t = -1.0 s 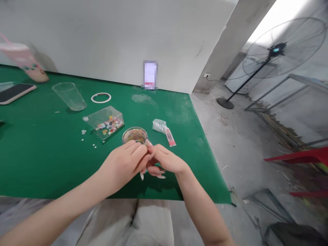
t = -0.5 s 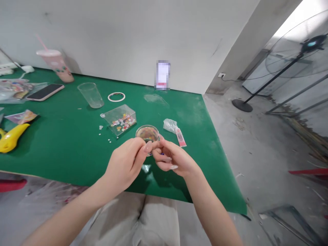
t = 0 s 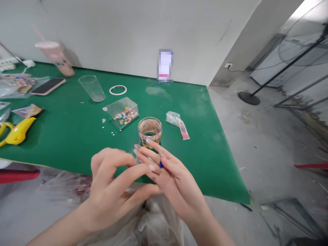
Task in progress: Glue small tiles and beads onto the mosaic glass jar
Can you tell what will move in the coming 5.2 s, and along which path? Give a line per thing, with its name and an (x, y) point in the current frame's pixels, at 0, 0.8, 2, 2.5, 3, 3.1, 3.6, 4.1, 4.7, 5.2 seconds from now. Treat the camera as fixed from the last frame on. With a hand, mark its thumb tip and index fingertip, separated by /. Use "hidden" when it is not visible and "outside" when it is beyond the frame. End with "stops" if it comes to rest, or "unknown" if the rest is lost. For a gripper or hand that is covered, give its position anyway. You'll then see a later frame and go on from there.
pink and white glue tube: (183, 130) (183, 130) (182, 129) (195, 124) (200, 129) (190, 149) (179, 176) (179, 185) (179, 157) (206, 172)
small blue square tile: (161, 165) (159, 180) (145, 189) (150, 182) (159, 177) (163, 179) (162, 189) (161, 202) hidden hidden
left hand: (155, 178)/(150, 168) (154, 175)/(163, 172) (147, 189)/(146, 186) (148, 180)/(149, 182) (160, 181)/(158, 180) (166, 184)/(160, 181) (168, 202)/(159, 195) (161, 203)/(155, 189) (156, 150)/(164, 155) (138, 201)/(141, 195)
right hand: (161, 153)/(152, 141) (169, 153)/(145, 150) (179, 132)/(187, 128) (191, 126)/(193, 127) (187, 133)/(188, 141) (181, 150)/(180, 162) (163, 195)/(170, 200) (161, 202)/(161, 204) (171, 152)/(169, 162) (194, 165)/(195, 172)

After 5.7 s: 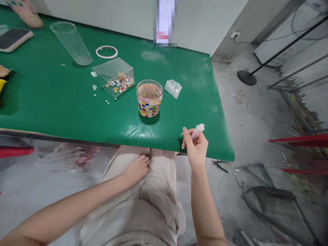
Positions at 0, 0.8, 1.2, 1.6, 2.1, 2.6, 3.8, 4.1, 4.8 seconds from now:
pink and white glue tube: (196, 133) (209, 85) (182, 77) (193, 75) (200, 67) (201, 64) (204, 64) (203, 65) (192, 77)
small clear plastic bag: (173, 88) (173, 88) (172, 87) (181, 81) (184, 70) (183, 60) (183, 53) (182, 55) (172, 64)
small blue square tile: hidden hidden hidden hidden hidden (175, 83) (172, 83) (171, 84) (166, 84)
left hand: (145, 168)/(145, 172) (148, 170)/(146, 176) (168, 129)/(167, 135) (178, 121)/(172, 127) (180, 81)/(177, 89) (181, 84)/(182, 82) (174, 77)/(175, 88) (174, 78)/(172, 90) (166, 79)/(164, 89)
right hand: (184, 130)/(185, 136) (197, 83)/(192, 89) (175, 80)/(180, 85) (184, 76)/(186, 85) (188, 69)/(187, 74) (189, 60)/(184, 67) (190, 62)/(186, 58) (188, 63)/(184, 60) (175, 73)/(173, 65)

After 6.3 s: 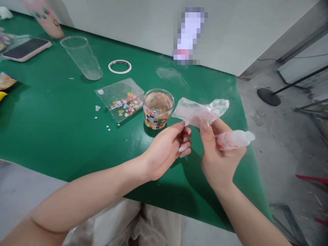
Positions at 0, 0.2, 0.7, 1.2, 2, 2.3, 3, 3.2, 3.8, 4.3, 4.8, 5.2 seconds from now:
pink and white glue tube: (233, 140) (234, 140) (231, 137) (233, 135) (208, 120) (219, 119) (254, 139) hidden hidden (252, 149) hidden hidden
small clear plastic bag: (199, 112) (200, 111) (200, 110) (202, 109) (196, 130) stops
left hand: (184, 124)/(188, 134) (184, 125)/(188, 134) (184, 125)/(188, 133) (183, 123)/(187, 133) (186, 124)/(194, 137) (189, 127)/(198, 140) (188, 126)/(192, 135) (192, 127)/(193, 136) (190, 126)/(191, 135) stops
right hand: (201, 124)/(199, 114) (202, 124)/(201, 112) (205, 123)/(200, 110) (205, 121)/(202, 110) (200, 118)/(199, 123) (209, 118)/(209, 119) (215, 130)/(222, 124) (211, 132)/(219, 127) (209, 138)/(216, 132) (210, 137)/(217, 130) (213, 130)/(220, 126) (214, 128)/(219, 124)

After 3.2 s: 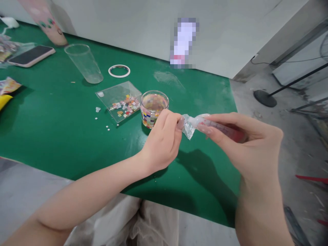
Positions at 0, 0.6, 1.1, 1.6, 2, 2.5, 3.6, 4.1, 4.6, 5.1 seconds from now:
mosaic glass jar: (154, 108) (154, 108) (154, 108) (154, 108) (154, 108) (154, 108) (147, 115) (142, 136) (140, 142) (141, 141)
pink and white glue tube: (221, 128) (220, 135) (219, 132) (216, 129) (215, 127) (207, 116) (156, 152) (156, 152) hidden hidden
small blue square tile: hidden hidden hidden hidden hidden (188, 125) (108, 149) (98, 125) hidden hidden
left hand: (182, 123)/(184, 131) (181, 121)/(182, 130) (180, 121)/(183, 129) (179, 121)/(182, 130) (179, 121)/(183, 130) (185, 120)/(189, 135) (102, 147)/(113, 157) (89, 132)/(101, 138) (119, 117)/(125, 115) (124, 114)/(129, 112)
right hand: (199, 126)/(205, 122) (198, 132)/(203, 126) (199, 132)/(204, 125) (201, 125)/(206, 121) (202, 123)/(206, 119) (204, 115)/(207, 109) (136, 125)/(161, 98) (146, 129)/(151, 114) (144, 123)/(142, 121) (146, 119)/(142, 121)

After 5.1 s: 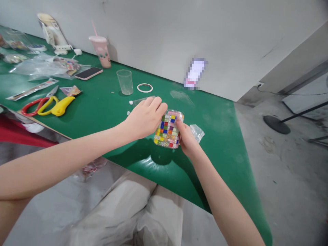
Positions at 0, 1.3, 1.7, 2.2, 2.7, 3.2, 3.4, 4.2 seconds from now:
mosaic glass jar: (169, 129) (168, 132) (169, 133) (167, 135) (168, 136) (170, 137) stops
left hand: (160, 113)/(161, 112) (166, 106)/(163, 106) (166, 106)/(167, 105) (166, 109)/(165, 112) (163, 97)/(166, 107) (170, 112)/(167, 118) (170, 111)/(166, 118) (175, 115)/(170, 121)
right hand: (174, 116)/(166, 121) (179, 115)/(163, 116) (181, 114)/(162, 119) (176, 118)/(163, 115) (177, 119)/(163, 119) (179, 119)/(165, 121) (179, 118)/(164, 120) (177, 119)/(165, 124)

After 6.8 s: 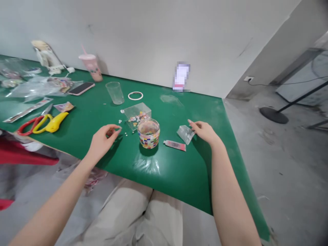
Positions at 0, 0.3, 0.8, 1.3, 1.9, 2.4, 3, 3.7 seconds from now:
small clear plastic bag: (186, 134) (185, 135) (186, 138) (190, 129) (189, 129) (190, 129) (191, 130) (189, 132)
left hand: (120, 132)/(121, 129) (132, 125)/(136, 124) (131, 127)/(133, 123) (133, 124)/(135, 119) (127, 126)/(133, 126) (126, 128)/(127, 128) (130, 130)/(128, 133) (130, 129)/(125, 130)
right hand: (189, 122)/(189, 128) (187, 124)/(188, 130) (184, 130)/(190, 136) (189, 123)/(193, 130) (189, 123)/(192, 127) (190, 123)/(193, 127) (193, 125)/(193, 126) (191, 125)/(193, 128)

